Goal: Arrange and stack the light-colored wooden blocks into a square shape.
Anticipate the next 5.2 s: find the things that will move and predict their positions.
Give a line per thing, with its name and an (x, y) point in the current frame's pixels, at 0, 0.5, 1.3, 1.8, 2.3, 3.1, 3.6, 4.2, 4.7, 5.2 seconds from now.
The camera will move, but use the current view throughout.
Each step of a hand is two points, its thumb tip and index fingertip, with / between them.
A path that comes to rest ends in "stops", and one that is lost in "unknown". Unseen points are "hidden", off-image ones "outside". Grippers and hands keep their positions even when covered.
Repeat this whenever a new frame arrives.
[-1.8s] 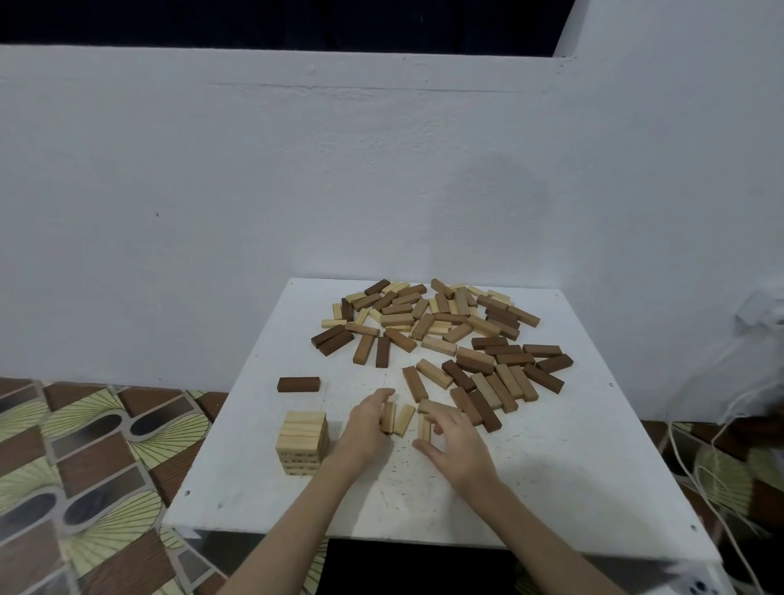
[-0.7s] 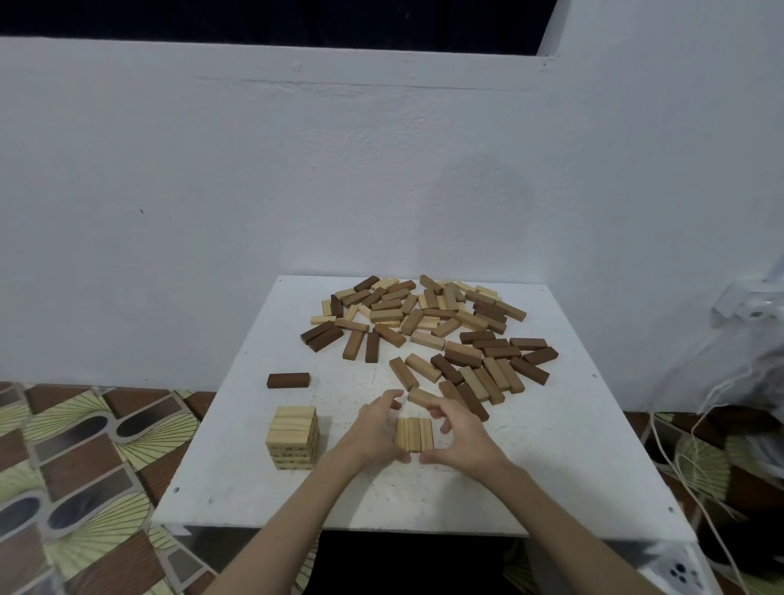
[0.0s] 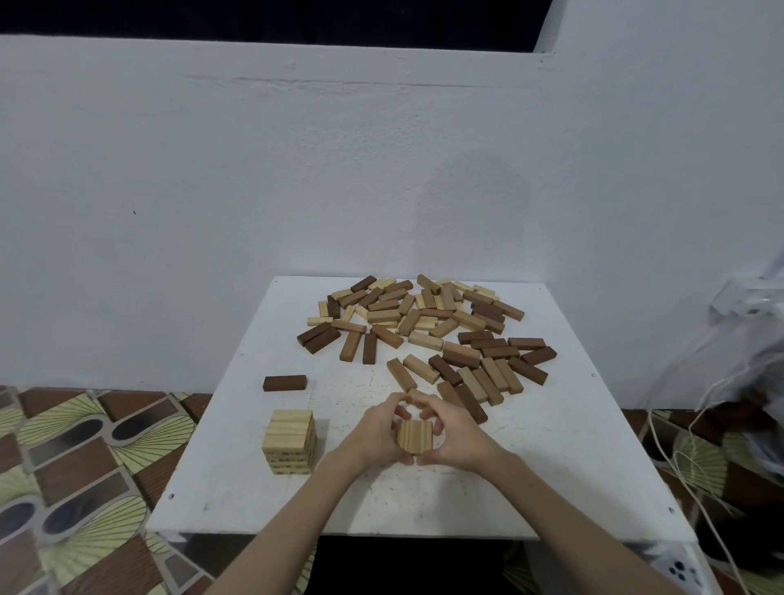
row of three light wooden blocks: (415, 437) (415, 437) (414, 438) (415, 438) (412, 414) (297, 412) (287, 423) stops
left hand: (414, 461)/(412, 395) (414, 462)/(410, 393) (410, 461)/(404, 392) (411, 461)/(404, 393) (412, 435)/(408, 369) (295, 436)/(301, 361) (285, 448)/(296, 377) (276, 457)/(292, 377) (282, 459)/(296, 379) (290, 458)/(299, 380)
right hand: (415, 460)/(410, 392) (416, 459)/(407, 393) (413, 460)/(407, 393) (411, 457)/(408, 393) (407, 438)/(405, 368) (284, 434)/(291, 356) (276, 445)/(280, 371) (283, 461)/(295, 370) (278, 453)/(292, 369) (275, 451)/(289, 369)

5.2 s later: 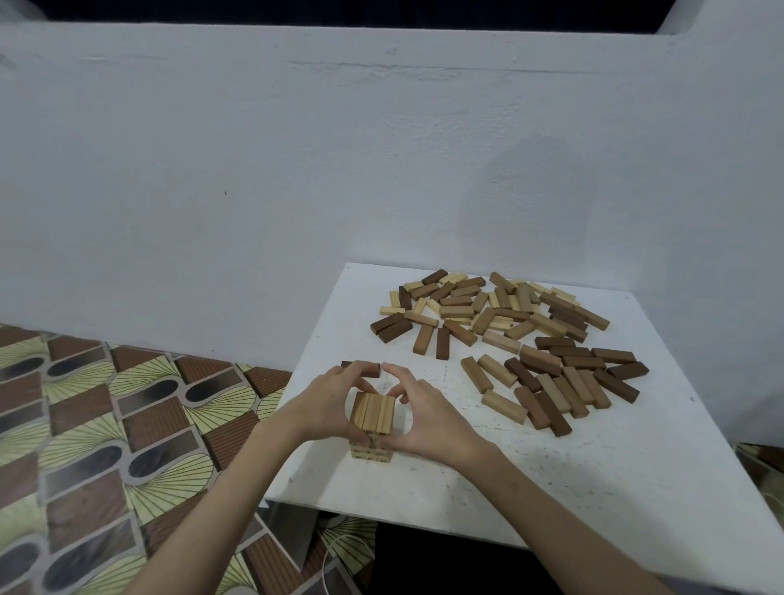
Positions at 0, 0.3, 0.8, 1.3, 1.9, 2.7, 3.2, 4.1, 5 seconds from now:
pair of dark brown blocks: (392, 328) (392, 328) (392, 328) (392, 328) (392, 328) (392, 328) (392, 328) (402, 327) (371, 336)
medium brown wooden block: (423, 339) (423, 339) (423, 339) (423, 339) (423, 339) (423, 339) (423, 339) (423, 339) (447, 361)
left hand: (373, 445)/(382, 369) (373, 445)/(382, 370) (368, 450)/(374, 362) (349, 360)/(337, 398) (351, 355)/(343, 395) (350, 349)/(345, 387) (354, 340)/(353, 366) (393, 325)/(398, 309) (384, 309)/(378, 300)
right hand: (365, 438)/(378, 358) (364, 440)/(377, 360) (364, 436)/(381, 358) (413, 352)/(420, 395) (399, 348)/(398, 382) (398, 347)/(406, 378) (404, 344)/(409, 377) (428, 332)/(428, 318) (443, 325)/(445, 324)

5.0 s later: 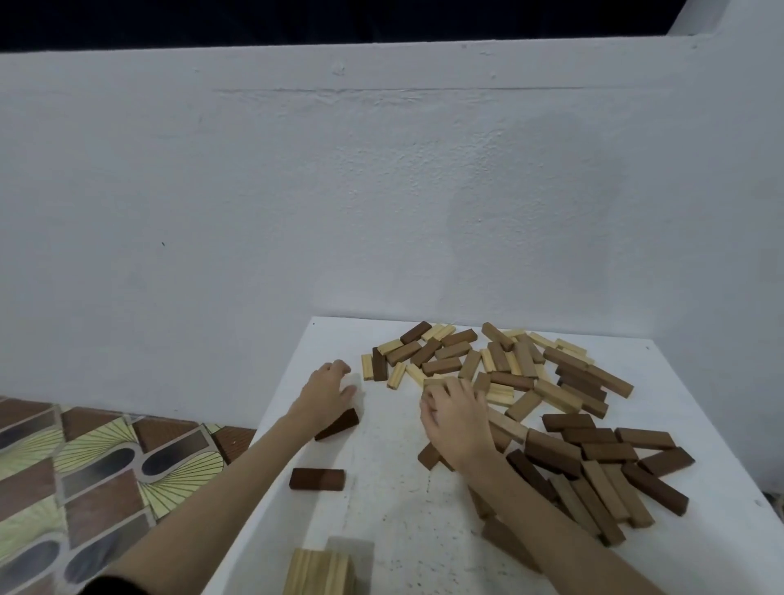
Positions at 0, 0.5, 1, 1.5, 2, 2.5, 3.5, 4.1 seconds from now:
row of three light wooden blocks: hidden hidden hidden hidden hidden outside (499, 590) (484, 585)
left hand: (351, 384)/(345, 369) (345, 357)/(343, 368) (379, 383)/(361, 360) (409, 403)/(379, 367) (518, 516)/(471, 474) (502, 560)/(493, 512) outside/(494, 545) outside/(459, 541)
right hand: (424, 404)/(427, 401) (414, 367)/(421, 354) (422, 378)/(407, 357) (427, 406)/(408, 398) (503, 508)/(513, 543) outside (524, 560)/(514, 522) (522, 571)/(472, 515)

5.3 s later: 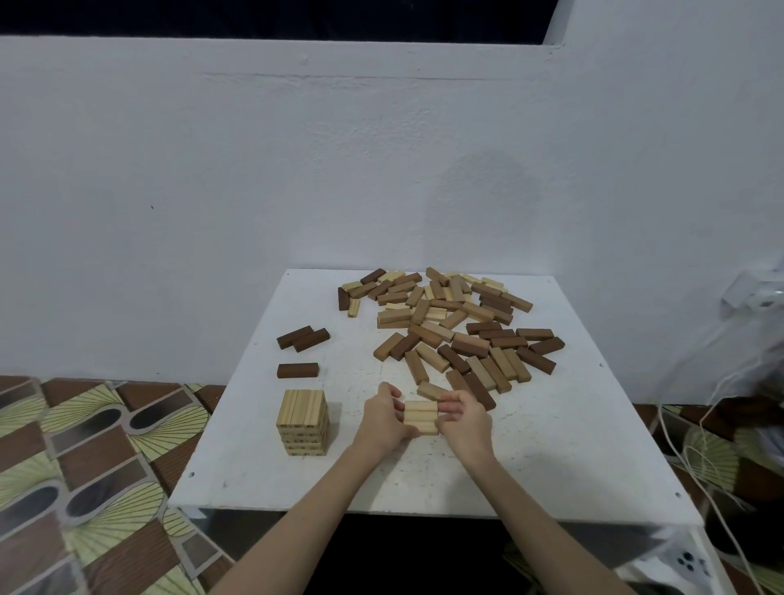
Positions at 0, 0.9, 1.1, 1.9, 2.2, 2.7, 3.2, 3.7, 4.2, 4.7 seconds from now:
row of three light wooden blocks: (420, 417) (420, 417) (420, 418) (420, 417) (421, 417) (421, 416) (385, 370) (316, 385) (300, 400) (300, 402)
left hand: (418, 436)/(399, 400) (413, 430)/(395, 402) (413, 429)/(395, 402) (413, 430)/(396, 401) (413, 430)/(396, 401) (411, 430)/(395, 402) (378, 385)/(359, 352) (302, 403)/(288, 368) (285, 418)/(273, 384) (284, 423)/(273, 387)
right hand: (442, 422)/(438, 400) (439, 426)/(439, 405) (440, 426)/(441, 406) (437, 425)/(440, 405) (438, 425)/(439, 406) (434, 425)/(439, 407) (402, 379)/(410, 358) (334, 395)/(343, 374) (314, 410)/(325, 388) (314, 412)/(324, 389)

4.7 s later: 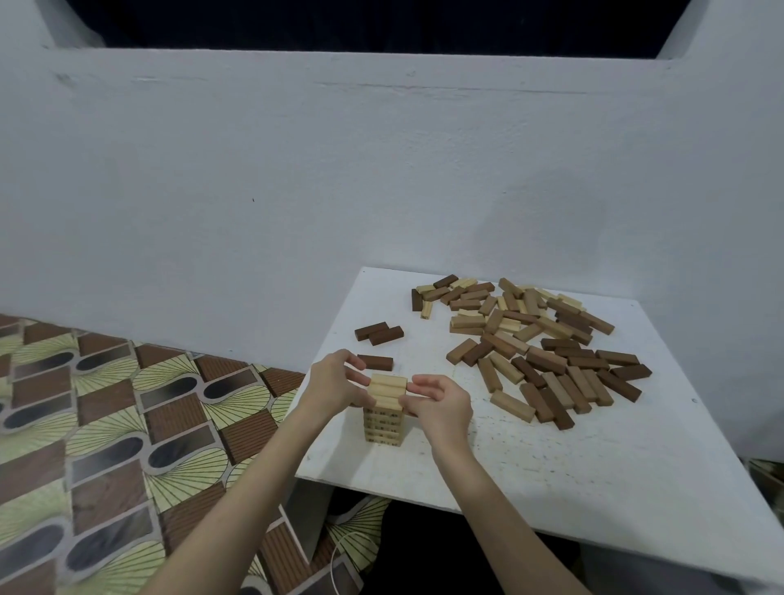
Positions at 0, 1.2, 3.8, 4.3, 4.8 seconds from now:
left hand: (370, 408)/(363, 373) (381, 426)/(386, 340) unknown
right hand: (399, 401)/(412, 381) (382, 426)/(400, 331) (383, 449)/(425, 394) unknown

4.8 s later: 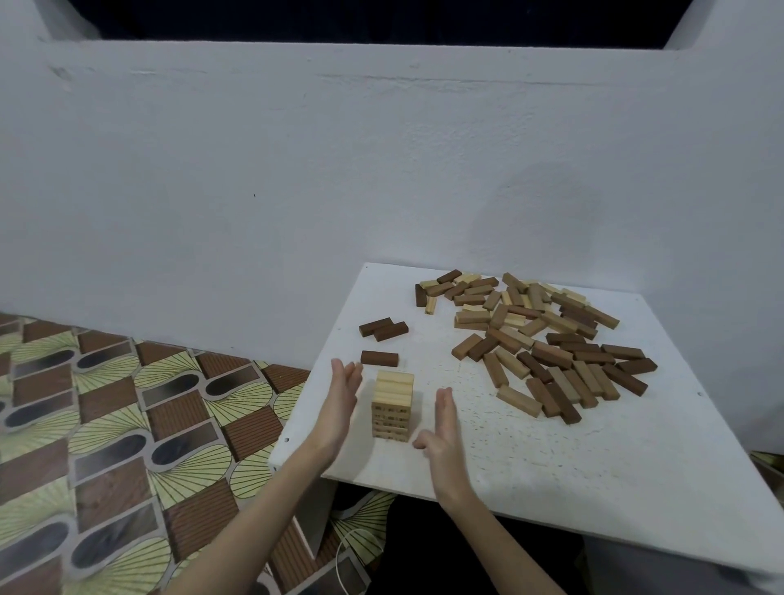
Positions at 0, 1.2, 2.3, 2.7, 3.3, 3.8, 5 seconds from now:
pair of light wooden blocks: hidden hidden (511, 318) (511, 318) (508, 321) (512, 320) (522, 422)
light wooden block: hidden hidden hidden hidden (474, 305) (482, 315) (494, 392)
left hand: (341, 355)/(355, 356) (545, 331)/(530, 312) (473, 316)/(472, 292) (471, 319)/(468, 306) (470, 313)/(465, 303) (484, 317)/(469, 312) (496, 403)/(484, 394)
right hand: (412, 431)/(445, 383) (573, 363)/(569, 357) (513, 321)/(513, 301) (505, 325)/(507, 306) (511, 328)/(506, 315) (511, 325)/(512, 310) (515, 409)/(512, 413)

